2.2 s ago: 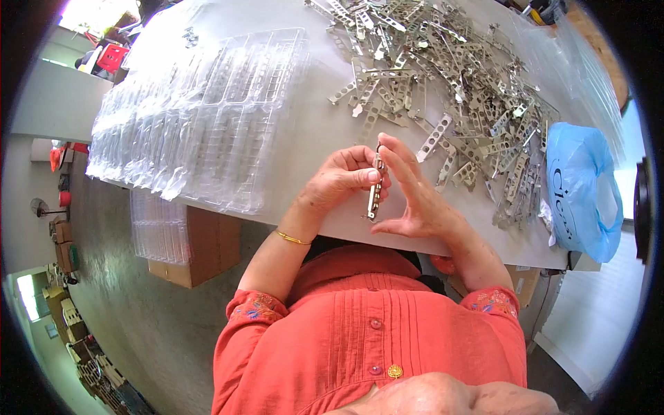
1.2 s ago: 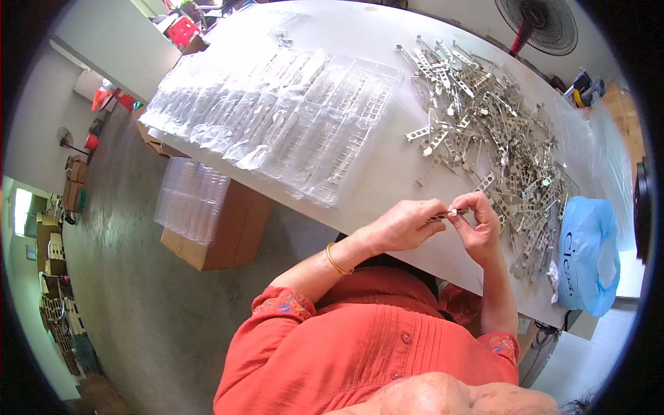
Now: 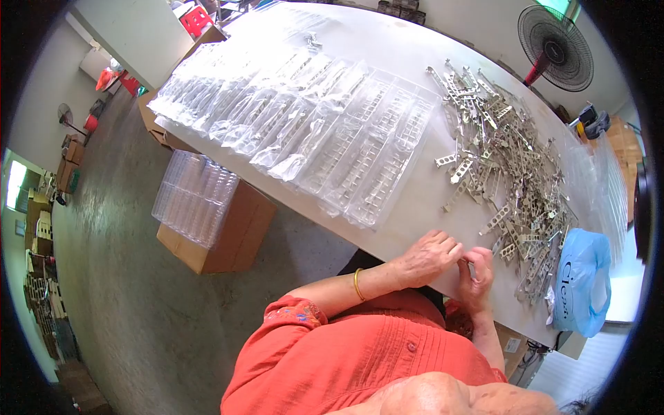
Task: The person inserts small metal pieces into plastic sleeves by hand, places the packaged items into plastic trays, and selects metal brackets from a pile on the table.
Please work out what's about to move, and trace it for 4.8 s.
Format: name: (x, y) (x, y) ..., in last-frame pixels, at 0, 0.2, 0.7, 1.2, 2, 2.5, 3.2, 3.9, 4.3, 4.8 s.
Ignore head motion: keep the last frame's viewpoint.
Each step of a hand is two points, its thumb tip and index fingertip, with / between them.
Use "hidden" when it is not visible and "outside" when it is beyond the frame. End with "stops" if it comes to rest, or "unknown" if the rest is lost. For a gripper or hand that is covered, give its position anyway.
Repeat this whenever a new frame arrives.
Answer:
right hand: (462, 259)/(467, 257) (463, 261)/(468, 258) (463, 262)/(467, 258) (460, 261)/(465, 257) (464, 267)/(468, 261) (476, 271)/(484, 266) (599, 280)/(598, 286) (594, 277)/(594, 283) (599, 266)/(598, 272) (602, 266)/(600, 272)

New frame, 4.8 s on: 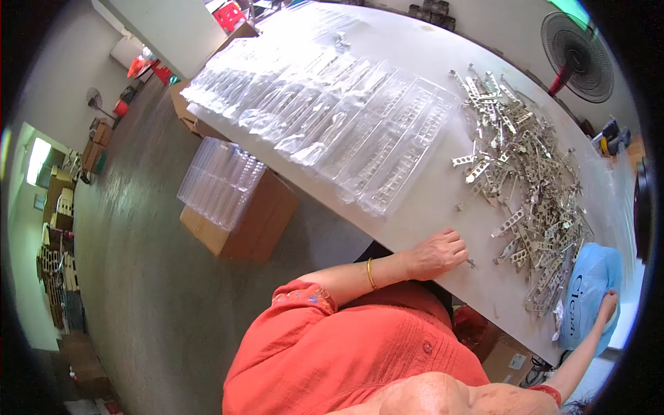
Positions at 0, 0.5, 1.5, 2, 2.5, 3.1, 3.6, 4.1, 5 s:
stacked perforated metal brackets: (468, 261) (469, 262) (476, 267) (484, 269) (475, 260) (467, 255) (460, 247) stops
clear plastic sleeve: hidden hidden (614, 292) (516, 260) (503, 259) (503, 266) (501, 264) (497, 263) (495, 263)
left hand: (457, 262)/(459, 257) (455, 263)/(456, 260) (468, 265)/(470, 263) (482, 271)/(483, 269) (468, 261)/(472, 260) (462, 256)/(465, 254) (458, 249)/(462, 248) stops

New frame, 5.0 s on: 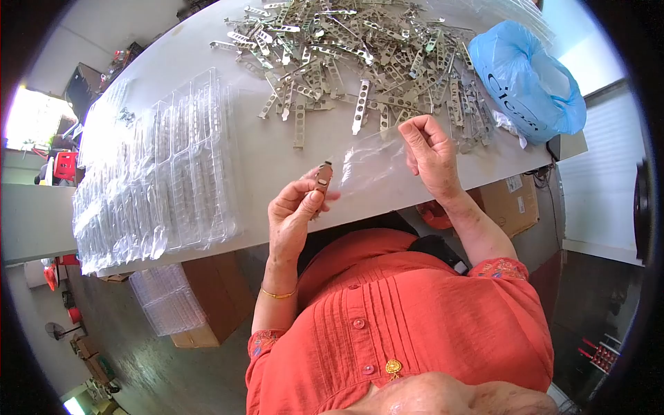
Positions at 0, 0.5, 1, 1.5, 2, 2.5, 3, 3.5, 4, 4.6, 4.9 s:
stacked perforated metal brackets: (322, 187) (331, 200) (334, 201) (337, 201) (324, 193) (311, 187) (315, 188) (323, 202) (324, 205) (338, 206) (345, 203)
clear plastic sleeve: (368, 164) (364, 171) (368, 168) (370, 164) (362, 166) (366, 161) (381, 153) (385, 142) (390, 144) (374, 167) (368, 181)
left hand: (317, 193)/(322, 187) (329, 207)/(334, 201) (328, 208)/(331, 203) (329, 212)/(331, 207) (321, 202)/(324, 195) (309, 192)/(313, 183) (313, 196)/(316, 186) (318, 204)/(323, 202) (320, 206)/(323, 204) (332, 210)/(332, 198) (342, 212)/(340, 205)
right hand: (407, 127)/(406, 134) (408, 126)/(407, 134) (412, 122)/(412, 129) (408, 119)/(408, 129) (406, 125)/(405, 134) (415, 138)/(405, 135) (376, 154)/(377, 162) (389, 141)/(388, 153) (392, 141)/(391, 153) (365, 178)/(371, 184) (356, 200)/(359, 194)

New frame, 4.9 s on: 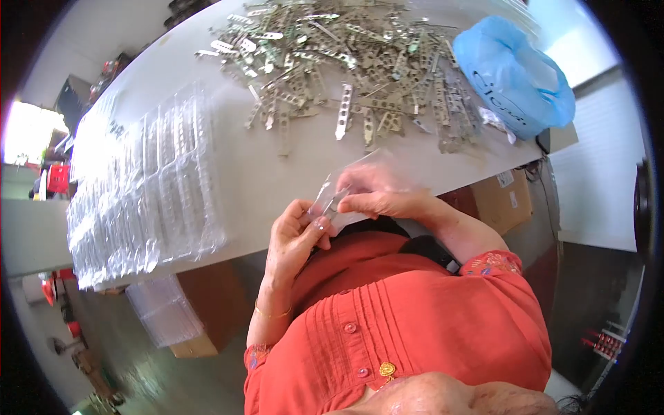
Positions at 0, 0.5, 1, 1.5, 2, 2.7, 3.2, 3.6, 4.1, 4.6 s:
stacked perforated metal brackets: (330, 210) (345, 213) (343, 208) (348, 201) (348, 200) (340, 202) (335, 204) (334, 206) (336, 202) (332, 200)
clear plastic sleeve: (353, 187) (357, 204) (355, 190) (354, 192) (353, 198) (341, 205) (336, 208) (334, 211) (329, 206) (327, 202)
left hand: (328, 218)/(325, 212) (333, 228)/(334, 221) (336, 215)/(333, 214) (335, 216)/(336, 220) (335, 211)/(336, 209) (303, 204)/(315, 199) (320, 225)/(329, 219) (308, 222)/(316, 227) (290, 222)/(297, 233) (306, 217)/(300, 209)
right hand: (341, 206)/(344, 200) (346, 240)/(347, 237) (336, 241)/(341, 242) (347, 223)/(338, 203) (338, 236)/(325, 215) (354, 192)/(355, 194) (358, 180)/(352, 185) (359, 181)/(354, 187) (365, 184)/(362, 188) (358, 191)/(360, 189)

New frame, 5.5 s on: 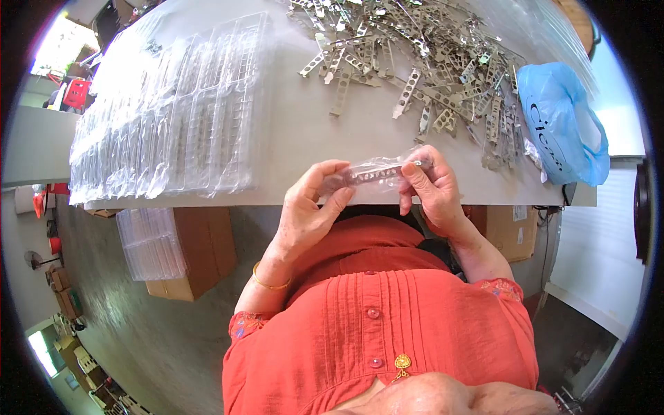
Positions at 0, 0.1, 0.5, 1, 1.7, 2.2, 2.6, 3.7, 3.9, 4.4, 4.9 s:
stacked perforated metal brackets: (380, 174) (377, 176) (374, 176) (372, 181) (386, 174) (378, 207) (151, 132) (182, 126) (179, 122) (172, 142) (172, 142)
clear plastic sleeve: (373, 176) (374, 178) (380, 174) (374, 183) (366, 180) (377, 210) (148, 130) (181, 126) (176, 122) (169, 144) (169, 144)
left hand: (349, 190)/(346, 165) (349, 191)/(346, 170) (350, 189)/(343, 181) (346, 192)/(336, 194) (315, 188)/(312, 183) (359, 216)/(356, 208) (160, 158)/(157, 159) (187, 135)/(182, 142) (193, 139)/(181, 138) (378, 174)/(362, 130) (373, 182)/(363, 136)
right hand: (411, 167)/(409, 170) (408, 169)/(406, 169) (402, 172)/(400, 167) (406, 167)/(405, 169) (408, 170)/(410, 166) (374, 215)/(375, 202) (394, 173)/(392, 155) (397, 160)/(395, 157) stops

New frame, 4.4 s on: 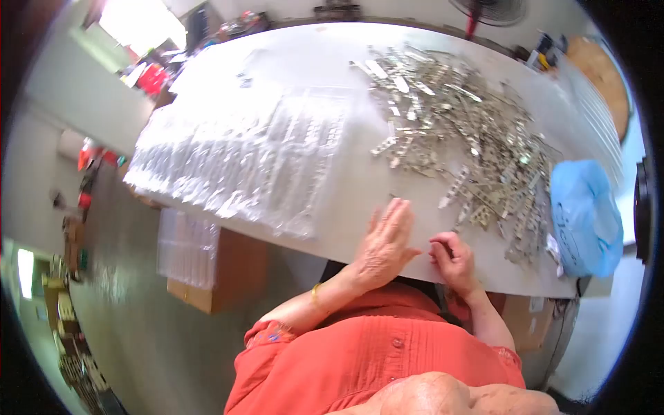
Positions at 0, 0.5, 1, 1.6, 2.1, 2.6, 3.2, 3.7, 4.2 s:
perforated metal bracket: hidden (416, 129) (416, 129) (417, 131) (437, 146) (452, 167) (430, 226) (403, 229) (400, 236)
right hand: (438, 243)/(437, 241) (437, 243)/(437, 239) (437, 221)/(439, 214) (436, 137)/(435, 125) (462, 154)/(459, 151) (461, 189)/(463, 174) (439, 240)/(441, 244) (417, 248)/(414, 251) (460, 202)/(455, 193)

